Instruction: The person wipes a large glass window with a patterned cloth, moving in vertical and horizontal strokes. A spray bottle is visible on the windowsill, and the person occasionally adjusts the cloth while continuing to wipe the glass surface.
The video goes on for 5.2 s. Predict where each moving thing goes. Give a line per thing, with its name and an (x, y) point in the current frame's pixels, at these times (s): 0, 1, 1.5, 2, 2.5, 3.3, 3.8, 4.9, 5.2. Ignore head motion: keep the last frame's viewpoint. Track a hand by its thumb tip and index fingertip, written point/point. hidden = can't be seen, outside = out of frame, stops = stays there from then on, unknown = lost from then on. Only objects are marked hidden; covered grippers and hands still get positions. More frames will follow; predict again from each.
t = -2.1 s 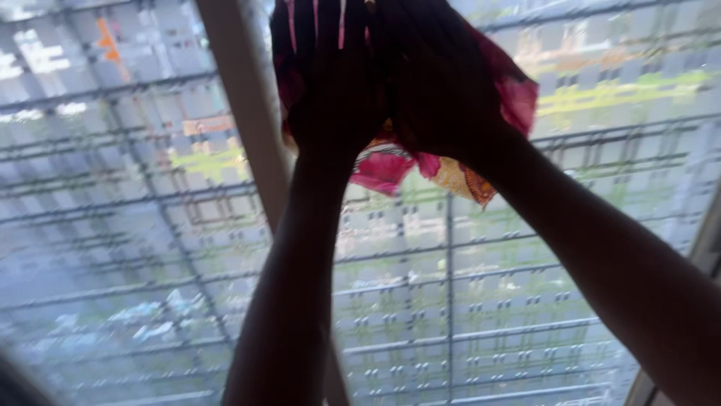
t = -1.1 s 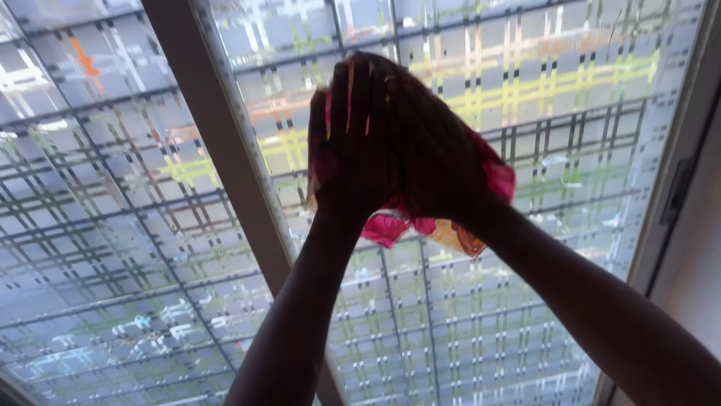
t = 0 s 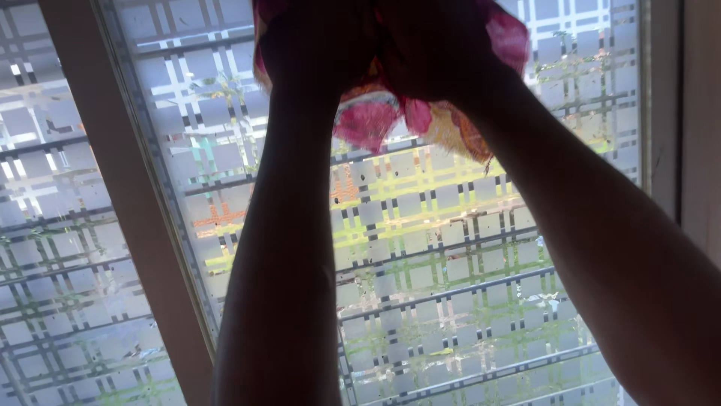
pink patterned cloth: (392, 62) (489, 257) (516, 181) (499, 122) (386, 129) (317, 383) outside outside outside
left hand: (356, 3)/(340, 15) (466, 202)/(445, 150) (498, 125)/(487, 70) (475, 61)/(457, 6) (350, 73)/(318, 25) (279, 340)/(243, 303) outside outside outside
right hand: (377, 34)/(375, 4) (463, 233)/(457, 180) (502, 161)/(499, 100) (491, 96)/(502, 49) (352, 115)/(348, 44) (293, 378)/(275, 346) outside outside outside

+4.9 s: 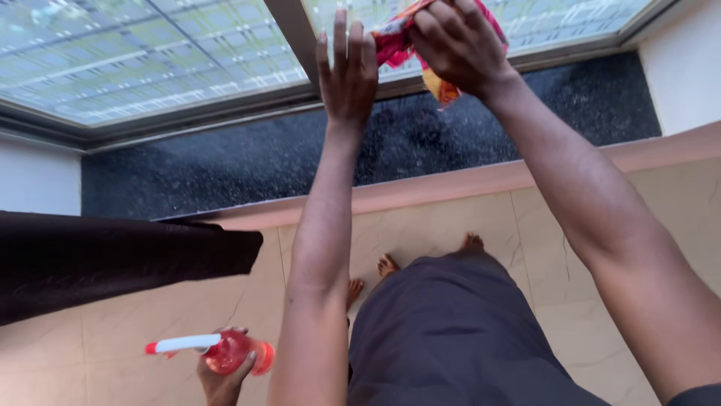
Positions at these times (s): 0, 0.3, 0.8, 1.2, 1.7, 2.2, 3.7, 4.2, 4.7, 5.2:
pink patterned cloth: (422, 39) (400, 59) (376, 80) (375, 83) (385, 82) (443, 73) (420, 75) (380, 86) (390, 79) (494, 52)
left hand: (366, 44)/(364, 29) (367, 66)/(359, 58) (349, 90)/(348, 89) (346, 93)/(352, 96) (352, 86)/(347, 86) (399, 78)/(403, 74) (376, 80)/(380, 78) (338, 89)/(341, 88) (372, 82)/(364, 80) (484, 71)/(480, 54)
right hand: (421, 37)/(416, 25) (417, 64)/(416, 51) (396, 84)/(398, 64) (401, 82)/(404, 85) (416, 74)/(402, 81) (472, 64)/(476, 65) (447, 66)/(457, 65) (400, 75)/(408, 74) (399, 80)/(415, 71) (499, 65)/(509, 49)

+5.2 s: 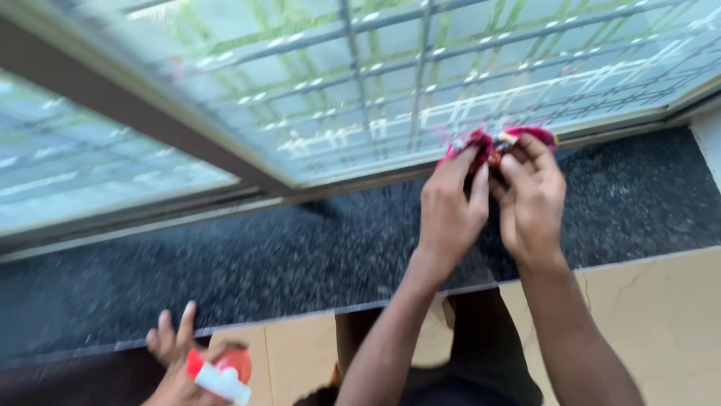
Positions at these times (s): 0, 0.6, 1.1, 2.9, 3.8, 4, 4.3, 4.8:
pink patterned cloth: (493, 143) (428, 103) outside hidden outside (430, 1) (416, 98) (426, 153)
left hand: (481, 172)/(473, 148) (414, 154)/(417, 118) (418, 6)/outside unknown
right hand: (502, 160)/(514, 136) (446, 152)/(442, 111) (430, 86)/outside unknown

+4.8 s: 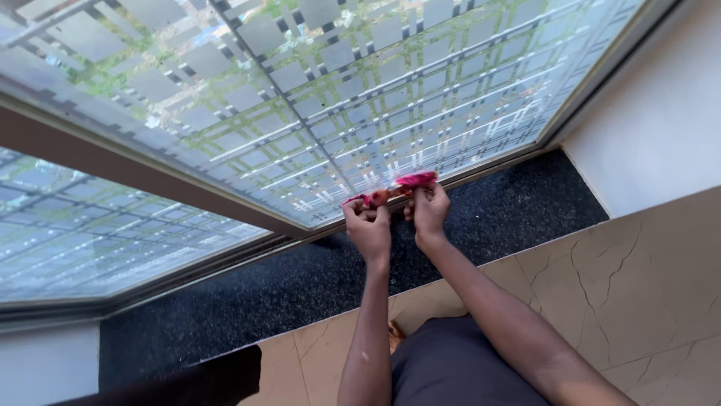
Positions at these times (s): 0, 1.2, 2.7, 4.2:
pink patterned cloth: (390, 192) (467, 165) (465, 165) (324, 206)
left hand: (380, 204)/(365, 202) (454, 173)/(445, 173) (445, 180)/(446, 174) (298, 216)/(315, 207)
right hand: (416, 184)/(414, 186) (496, 149)/(495, 149) (480, 161)/(467, 161) (347, 195)/(325, 197)

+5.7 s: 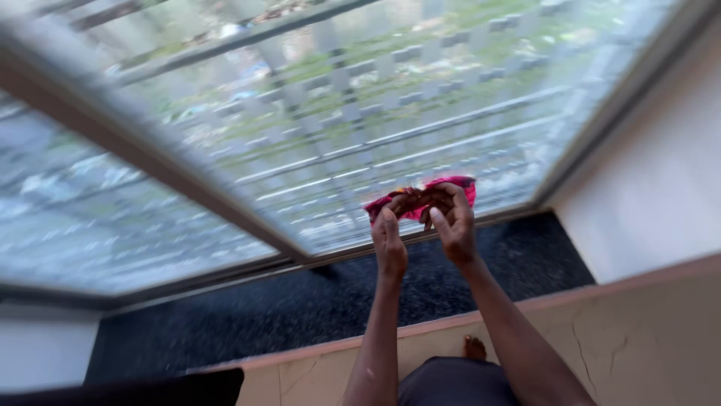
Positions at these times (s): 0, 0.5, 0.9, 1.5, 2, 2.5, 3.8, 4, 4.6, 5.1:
pink patterned cloth: (420, 198) (314, 235) (266, 158) hidden hidden hidden hidden hidden hidden hidden
left hand: (387, 210)/(407, 197) (288, 246)/(301, 228) (240, 169)/(232, 151) unknown
right hand: (434, 209)/(434, 189) (316, 237)/(310, 227) (268, 152)/(266, 138) unknown

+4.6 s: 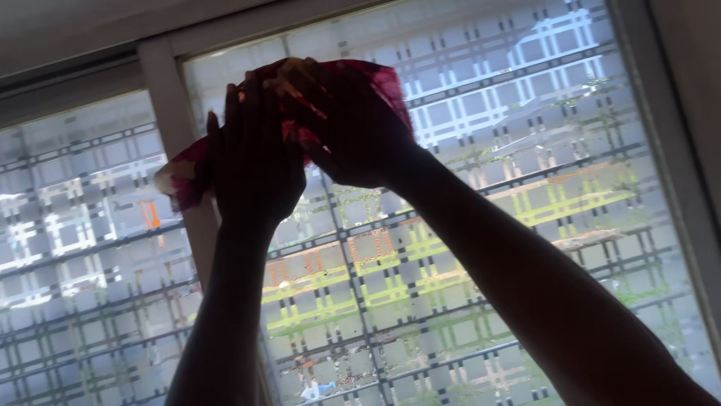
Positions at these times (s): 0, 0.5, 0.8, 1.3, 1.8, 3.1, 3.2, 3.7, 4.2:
pink patterned cloth: (287, 124) (395, 91) (466, 65) (455, 64) (455, 38) (382, 61) (377, 64) (329, 87) (330, 104)
left hand: (295, 129)/(264, 81) (395, 107)/(383, 49) (451, 80)/(454, 22) (453, 67)/(449, 15) (456, 44)/outside (392, 66)/(366, 19) (387, 69)/(361, 22) (340, 86)/(315, 44) (328, 115)/(300, 78)
right hand: (302, 140)/(284, 92) (398, 111)/(387, 62) (464, 84)/(459, 34) (456, 75)/(454, 27) (456, 47)/outside unknown

